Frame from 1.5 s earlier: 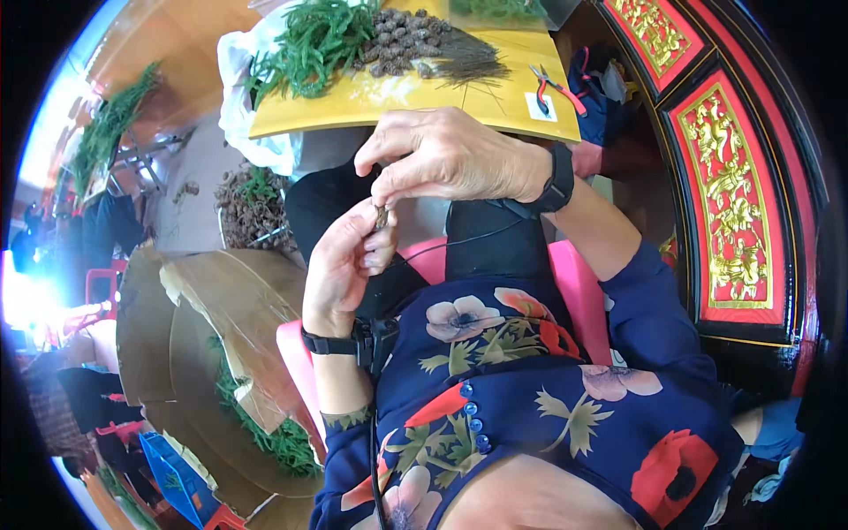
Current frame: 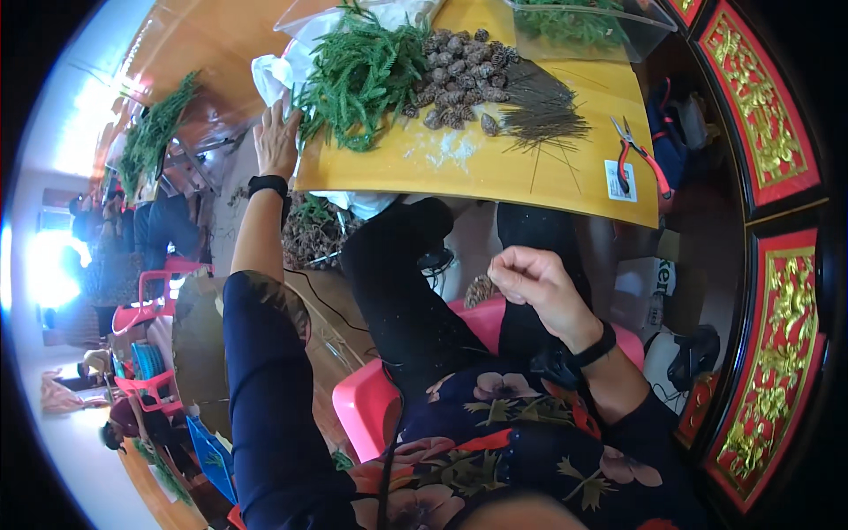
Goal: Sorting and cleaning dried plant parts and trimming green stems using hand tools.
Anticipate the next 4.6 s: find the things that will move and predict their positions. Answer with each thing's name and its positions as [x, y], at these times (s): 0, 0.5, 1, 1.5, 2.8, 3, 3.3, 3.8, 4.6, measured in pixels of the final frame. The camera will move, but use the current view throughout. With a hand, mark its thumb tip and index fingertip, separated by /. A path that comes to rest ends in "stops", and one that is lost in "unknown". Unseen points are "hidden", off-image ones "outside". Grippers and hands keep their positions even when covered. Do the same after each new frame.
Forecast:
small brown pine cone with wire stem: [480, 290] [464, 309] [469, 306] [478, 294] [466, 301] [466, 304] [468, 301] [457, 302] [438, 304]
green conifer sprig: hidden [294, 85] [314, 34] [393, 197] [415, 286] [418, 286] [429, 286] [431, 288] [409, 288]
left hand: [285, 126]/[294, 111] [283, 86]/[283, 78] [281, 48]/[282, 40] [344, 198]/[351, 192] [409, 292]/[402, 292] [412, 296]/[402, 295] [428, 301]/[417, 293] [424, 302]/[424, 302] [402, 300]/[403, 278]
right hand: [495, 268]/[492, 275] [477, 293]/[473, 297] [479, 287]/[477, 292] [486, 270]/[486, 278] [445, 300]/[453, 294] [446, 305]/[456, 299] [450, 299]/[460, 295] [449, 297]/[463, 300] [437, 309]/[434, 292]

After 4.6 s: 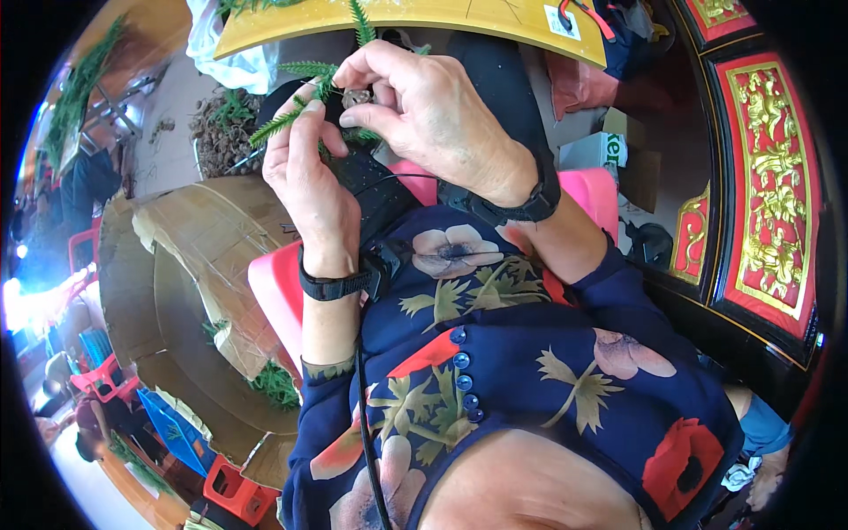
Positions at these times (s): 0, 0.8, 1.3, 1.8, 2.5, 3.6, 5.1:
small brown pine cone with wire stem: [356, 99] hidden hidden [367, 116] [386, 144] [363, 143] [358, 146]
green conifer sprig: [322, 87] [337, 99] [356, 119] [358, 101] [379, 156] [375, 147] [365, 146]
red-handled needle-nose pliers: [580, 13] [580, 13] [580, 13] [580, 13] [580, 13] [580, 13] outside
left hand: [313, 107]/[315, 85] [346, 102]/[338, 89] [366, 108]/[354, 95] [350, 104]/[345, 90] [368, 112]/[371, 100] [352, 110]/[357, 101] [345, 105]/[349, 99]
right hand: [357, 109]/[352, 80] [366, 106]/[341, 35] [377, 90]/[367, 58] [378, 84]/[377, 84] [380, 91]/[368, 81] [374, 89]/[368, 86] outside

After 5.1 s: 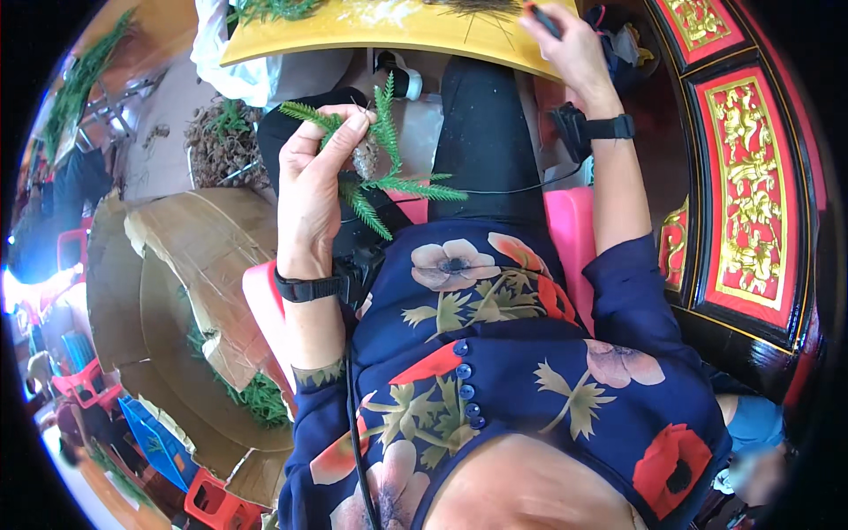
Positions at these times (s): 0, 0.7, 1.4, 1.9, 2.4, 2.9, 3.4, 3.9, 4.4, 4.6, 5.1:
small brown pine cone with wire stem: [367, 159] [356, 176] [334, 198] [330, 151] [320, 178] [323, 171] [326, 164] [328, 158] [329, 163] hidden hidden
green conifer sprig: [374, 159] [365, 178] [347, 197] [339, 153] [349, 182] [343, 140] [336, 145] [351, 163] [351, 171] [347, 151] [336, 149]
red-handled needle-nose pliers: [543, 20] [410, 88] [403, 95] [388, 94] [392, 91] [380, 92] [381, 99] [383, 93] [386, 93] [380, 98] [375, 105]
left hand: [358, 118]/[361, 113] [349, 133]/[357, 128] [321, 144]/[339, 136] [325, 116]/[326, 108] [321, 127]/[329, 117] [334, 113]/[329, 107] [315, 113]/[314, 108] [328, 117]/[331, 112] [335, 121]/[344, 114] [334, 115]/[333, 109] [315, 112]/[312, 106]
right hand: [524, 29]/[538, 22] [442, 99]/[399, 77] [426, 108]/[377, 89] [431, 110]/[409, 93] [411, 94]/[381, 75] [419, 104]/[405, 88] [419, 113]/[414, 94] [410, 94]/[394, 75] [410, 99]/[396, 84] [403, 115]/[400, 100] [405, 124]/[411, 113]

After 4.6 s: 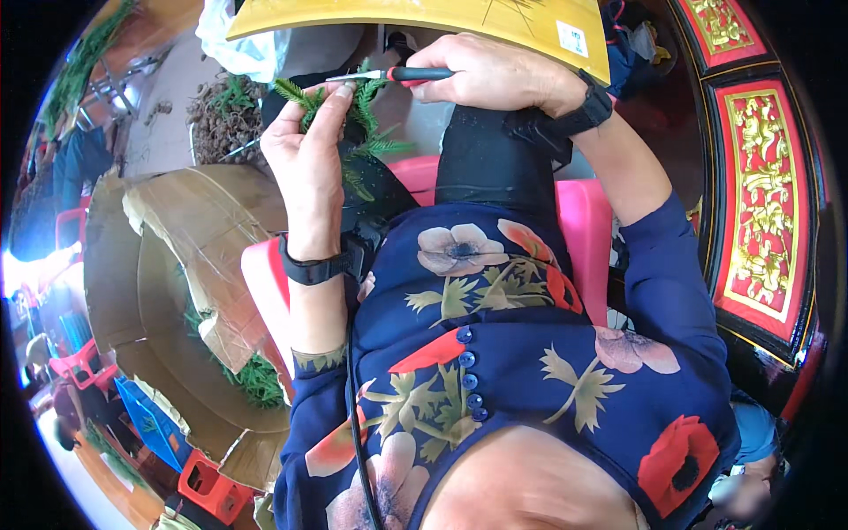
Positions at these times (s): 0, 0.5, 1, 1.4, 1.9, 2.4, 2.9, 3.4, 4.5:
green conifer sprig: [355, 127] [344, 124] [342, 122] [342, 125] [341, 128] [331, 125] [328, 121] [334, 124] [333, 131]
red-handled needle-nose pliers: [392, 74] [387, 81] [378, 79] [376, 78] [376, 68] [343, 67] [353, 74] [359, 79] [356, 83]
left hand: [343, 90]/[343, 83] [324, 85]/[321, 79] [319, 86]/[317, 77] unknown
right hand: [416, 93]/[413, 78] [418, 102]/[424, 91] [411, 103]/[418, 89] [415, 98]/[420, 82] [417, 78]/[418, 60] [387, 41]/[378, 29] [410, 102]/[392, 86] [413, 105]/[411, 85] [414, 106]/[407, 85]

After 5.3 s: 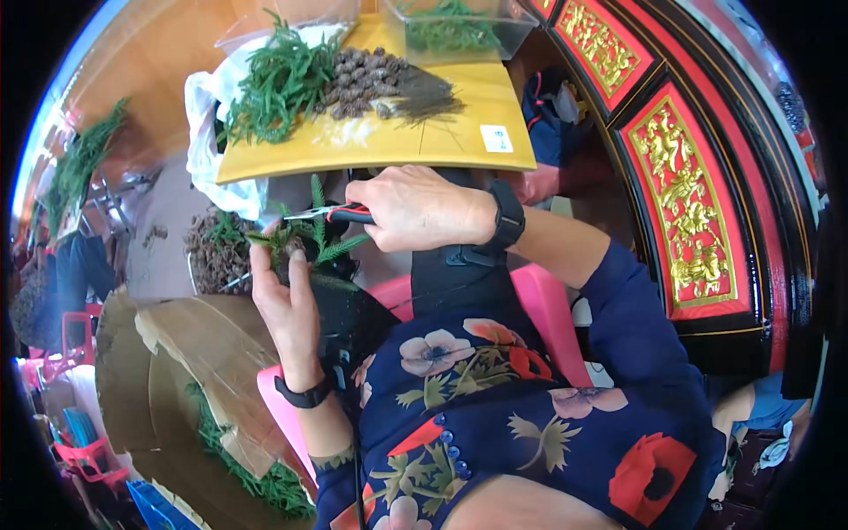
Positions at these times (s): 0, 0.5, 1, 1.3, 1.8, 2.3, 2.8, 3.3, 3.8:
green conifer sprig: [310, 241] outside hidden hidden hidden hidden hidden hidden hidden
red-handled needle-nose pliers: [334, 212] outside [495, 91] [492, 100] [504, 112] stops
small brown pine cone: [382, 109] [382, 109] [382, 109] [382, 109] [383, 112] [384, 116] [371, 114] [326, 194] [318, 235]
thin dark wire piece: hidden hidden hidden hidden hidden hidden hidden [402, 119] [343, 196]
left hand: [302, 248]/[274, 225] [319, 248]/[279, 222] [331, 241]/[297, 216] [359, 193]/[348, 170] [372, 115]/[383, 102] [371, 123]/[373, 118] [367, 128]/[368, 114] [319, 205]/[318, 186] [313, 250]/[320, 224]
right hand: [380, 223]/[374, 211] outside/[463, 8] [485, 103]/[501, 103] [479, 113]/[507, 107] [426, 151]/[432, 123] [415, 172]/[404, 163] [415, 171]/[407, 166] [409, 96]/[409, 97] [352, 181]/[351, 182]

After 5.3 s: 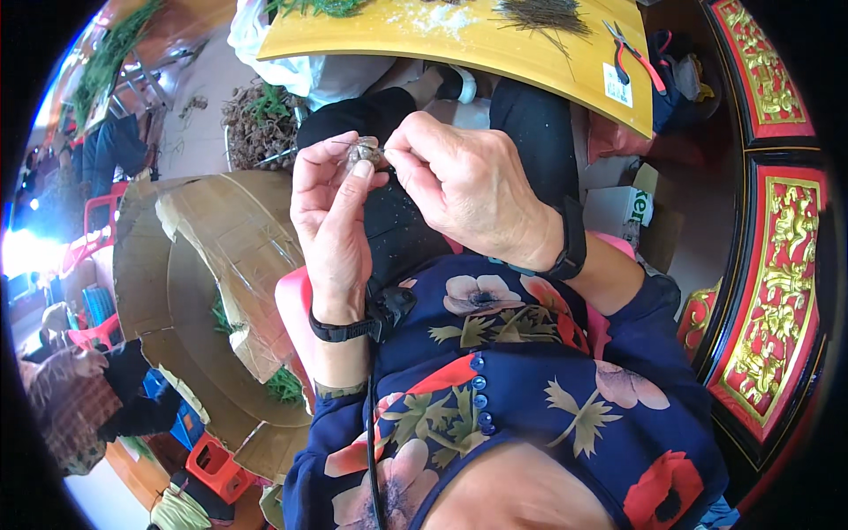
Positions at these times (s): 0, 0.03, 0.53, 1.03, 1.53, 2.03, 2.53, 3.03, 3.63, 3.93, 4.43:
small brown pine cone: [364, 156] [363, 157] [344, 171] [362, 167] [371, 167] [374, 175] [388, 179] [377, 190] [371, 220] [385, 216] [404, 233]
thin dark wire piece: [386, 162] [385, 162] [381, 155] [361, 153] [334, 159] [339, 169] [349, 170] [344, 158] [339, 171] [355, 167] [385, 151]
left hand: [361, 164]/[349, 137] [360, 164]/[348, 137] [358, 167]/[361, 136] [351, 160]/[358, 133] [345, 163]/[363, 135] [337, 175]/[360, 141] [336, 169]/[363, 145] [356, 168]/[388, 163] [356, 186]/[384, 178] [368, 181]/[389, 172] [388, 190]/[405, 188]
right hand: [407, 154]/[410, 152] [407, 155]/[409, 153] [403, 154]/[402, 148] [399, 153]/[406, 149] [401, 150]/[403, 145] [398, 158]/[396, 148] [408, 143]/[407, 138] [409, 158]/[409, 148] [403, 161]/[400, 148] [387, 171]/[373, 158] [393, 180]/[388, 180]

